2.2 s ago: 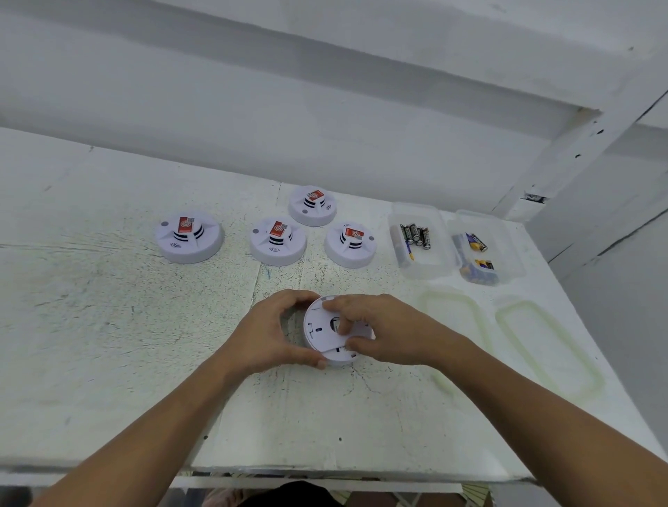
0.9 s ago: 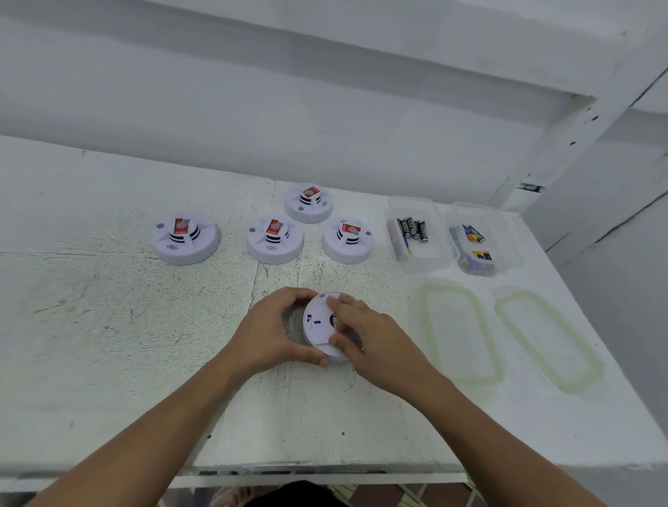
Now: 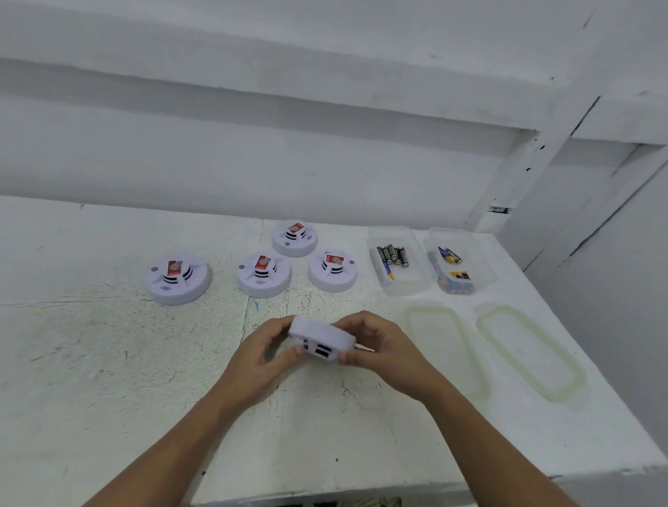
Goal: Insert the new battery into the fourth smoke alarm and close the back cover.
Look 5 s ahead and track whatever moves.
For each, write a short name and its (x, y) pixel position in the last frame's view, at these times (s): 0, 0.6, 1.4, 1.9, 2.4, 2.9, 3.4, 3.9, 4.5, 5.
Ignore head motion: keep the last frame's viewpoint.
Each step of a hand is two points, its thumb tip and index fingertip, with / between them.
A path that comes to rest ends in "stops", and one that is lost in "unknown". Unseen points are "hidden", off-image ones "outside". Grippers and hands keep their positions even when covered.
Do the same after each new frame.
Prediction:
left hand: (308, 347)/(307, 322) (301, 344)/(302, 320) (300, 344)/(303, 323) (301, 344)/(304, 324) (299, 344)/(303, 321) (300, 344)/(303, 322) (298, 344)/(301, 322) (297, 344)/(300, 322) (299, 343)/(302, 321) (294, 335)/(295, 314)
right hand: (338, 357)/(336, 332) (344, 321)/(332, 321) (346, 323)/(335, 327) (347, 322)/(335, 328) (347, 322)/(334, 328) (347, 323)/(335, 328) (347, 323)/(334, 328) (347, 323)/(334, 329) (347, 324)/(335, 330) (342, 332)/(334, 326)

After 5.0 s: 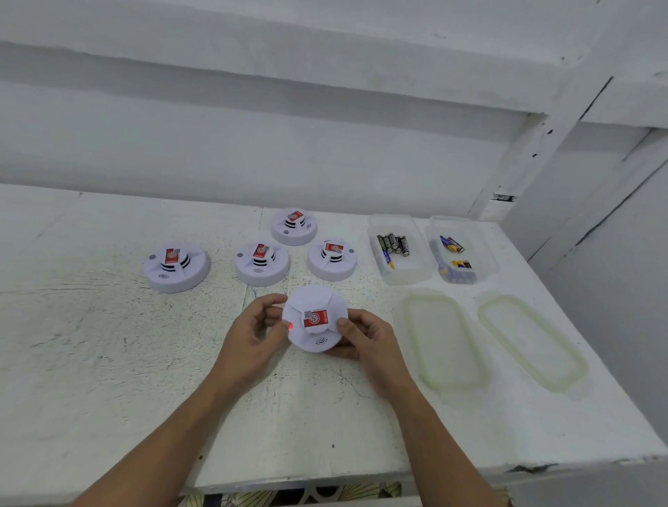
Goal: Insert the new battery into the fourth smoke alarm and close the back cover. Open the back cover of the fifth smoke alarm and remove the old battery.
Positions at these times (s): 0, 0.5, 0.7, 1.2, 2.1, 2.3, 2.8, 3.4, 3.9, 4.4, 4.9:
white smoke alarm: (315, 318) (314, 320) (314, 320) (253, 223) (228, 232) stops
white smoke alarm: (294, 226) (294, 226) (294, 226) (294, 226) (294, 226) (294, 226) (292, 225) (297, 210) (318, 253) (320, 313) (324, 323)
left hand: (291, 323)/(292, 302) (284, 318)/(289, 301) (284, 315)/(288, 299) (224, 220)/(225, 205) (200, 223)/(203, 218) (201, 217)/(197, 215) (268, 218)/(267, 216) (283, 180)/(275, 190) (300, 261)/(297, 243) (307, 342)/(299, 299) (340, 367)/(315, 294)
right hand: (340, 320)/(332, 314) (334, 325)/(331, 314) (334, 324)/(332, 309) (263, 226)/(267, 210) (241, 228)/(246, 213) (239, 223)/(247, 216) (305, 212)/(310, 209) (310, 193)/(314, 199) (336, 249)/(335, 247) (338, 316)/(329, 296) (327, 329)/(322, 293)

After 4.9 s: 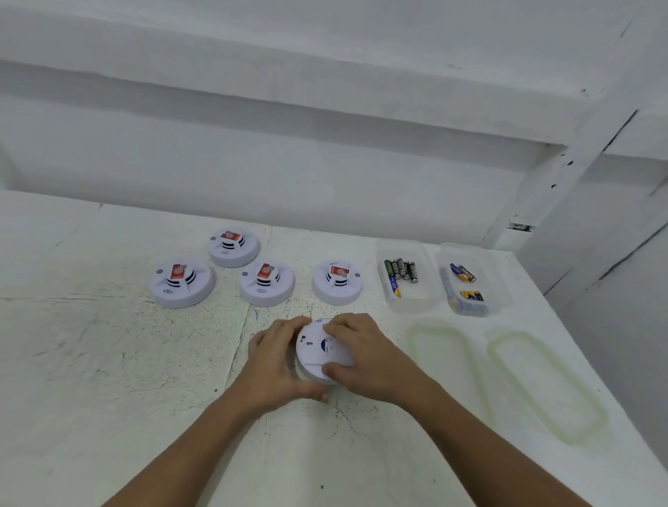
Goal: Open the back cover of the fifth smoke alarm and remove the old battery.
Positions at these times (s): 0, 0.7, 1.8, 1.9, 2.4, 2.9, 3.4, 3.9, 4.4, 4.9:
white smoke alarm: (324, 351) (340, 353) (342, 356) (342, 356) (343, 357) (343, 354) (346, 352) (348, 354) (337, 357) (318, 356)
white back cover plate: (326, 345) (346, 347) (348, 349) (348, 349) (348, 349) (348, 347) (349, 346) (354, 347) (354, 333) (357, 328)
left hand: (335, 402)/(315, 321) (355, 391)/(351, 323) (355, 385)/(351, 333) (355, 384)/(351, 333) (354, 384)/(350, 335) (355, 385)/(349, 337) (358, 387)/(352, 331) (362, 386)/(351, 337) (351, 399)/(331, 321) (339, 401)/(306, 320)
right hand: (325, 359)/(322, 320) (353, 374)/(350, 326) (360, 381)/(328, 322) (360, 381)/(326, 322) (365, 379)/(329, 327) (364, 375)/(325, 324) (347, 368)/(348, 330) (351, 370)/(358, 330) (349, 343)/(367, 320) (361, 331)/(361, 308)

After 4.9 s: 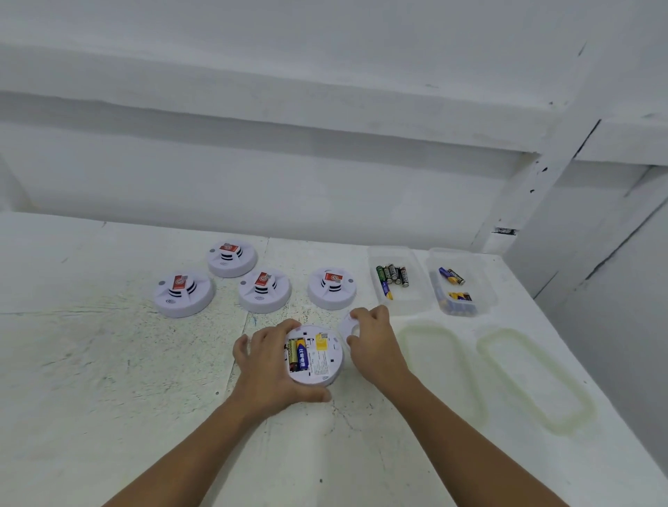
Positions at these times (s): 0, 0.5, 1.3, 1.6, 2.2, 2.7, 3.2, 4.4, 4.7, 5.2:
blue and yellow battery: (303, 354) (303, 354) (298, 345) (296, 342) (297, 344) (311, 319) (394, 272) (387, 288) stops
left hand: (334, 396)/(301, 323) (315, 389)/(297, 323) (322, 380)/(302, 321) (320, 379)/(302, 319) (323, 378)/(302, 322) (324, 385)/(302, 318) (323, 382)/(301, 317) (322, 376)/(300, 314) (323, 375)/(302, 315) (327, 387)/(310, 322)
right hand: (354, 332)/(354, 310) (356, 333)/(361, 324) (312, 325)/(304, 331) (310, 330)/(302, 333) (301, 327)/(303, 332) (314, 322)/(317, 311) (402, 266)/(404, 260) (404, 277)/(404, 278) (384, 275)/(379, 274) (309, 354)/(304, 361)

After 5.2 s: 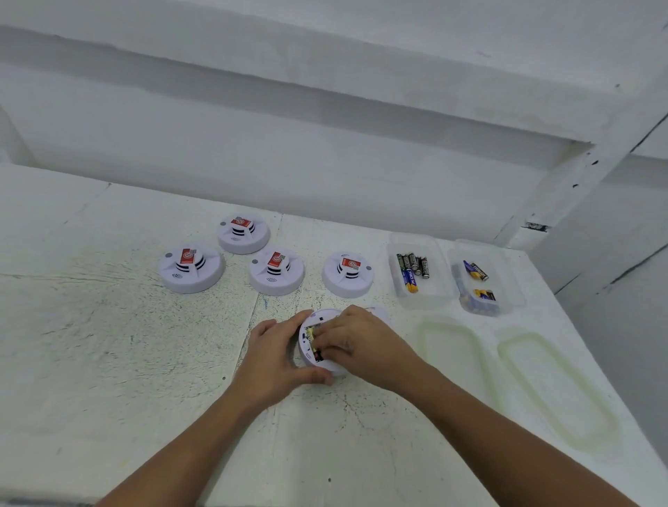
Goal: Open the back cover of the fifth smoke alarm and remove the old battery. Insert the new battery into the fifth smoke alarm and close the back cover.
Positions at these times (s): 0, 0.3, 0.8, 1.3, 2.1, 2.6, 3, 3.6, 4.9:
gold and green battery: (314, 342) (313, 341) (312, 342) (313, 342) (316, 340) (345, 299) (426, 272) (420, 280) (419, 281)
right hand: (324, 347)/(318, 353) (326, 343)/(331, 354) (321, 350)/(331, 354) (329, 359)/(328, 350) (321, 357)/(325, 356) (353, 310)/(350, 298) (441, 270)/(439, 273) (429, 265)/(425, 267) (485, 268)/(495, 260)

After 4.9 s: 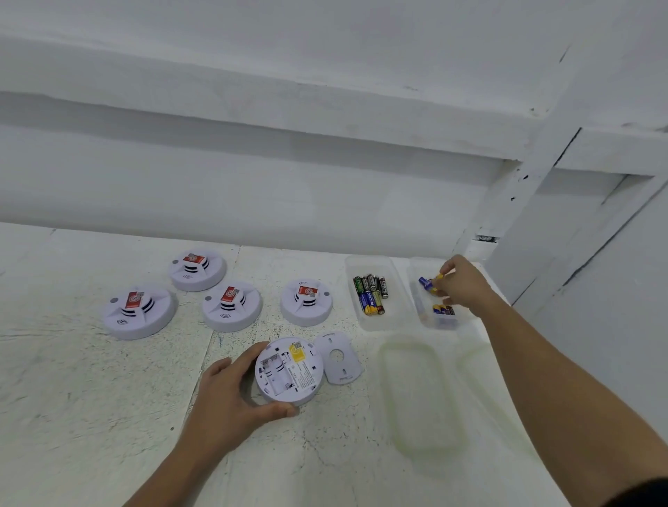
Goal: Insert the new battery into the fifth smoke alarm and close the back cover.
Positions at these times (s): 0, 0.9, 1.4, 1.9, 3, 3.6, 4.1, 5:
blue and yellow battery: (435, 281) (281, 365) (274, 380) (272, 381) (270, 378) (275, 375) stops
blue and yellow battery: hidden hidden hidden hidden hidden hidden (427, 283) (399, 259)
left hand: (298, 413)/(269, 336) (296, 407)/(278, 347) (283, 400)/(272, 341) (282, 399)/(269, 338) (280, 400)/(269, 340) (284, 398)/(275, 338) unknown
right hand: (437, 284)/(444, 275) (284, 365)/(277, 354) (276, 389)/(266, 371) (279, 388)/(272, 373) (285, 387)/(272, 379) (295, 350)/(279, 352) (442, 289)/(443, 294) (401, 257)/(402, 247)

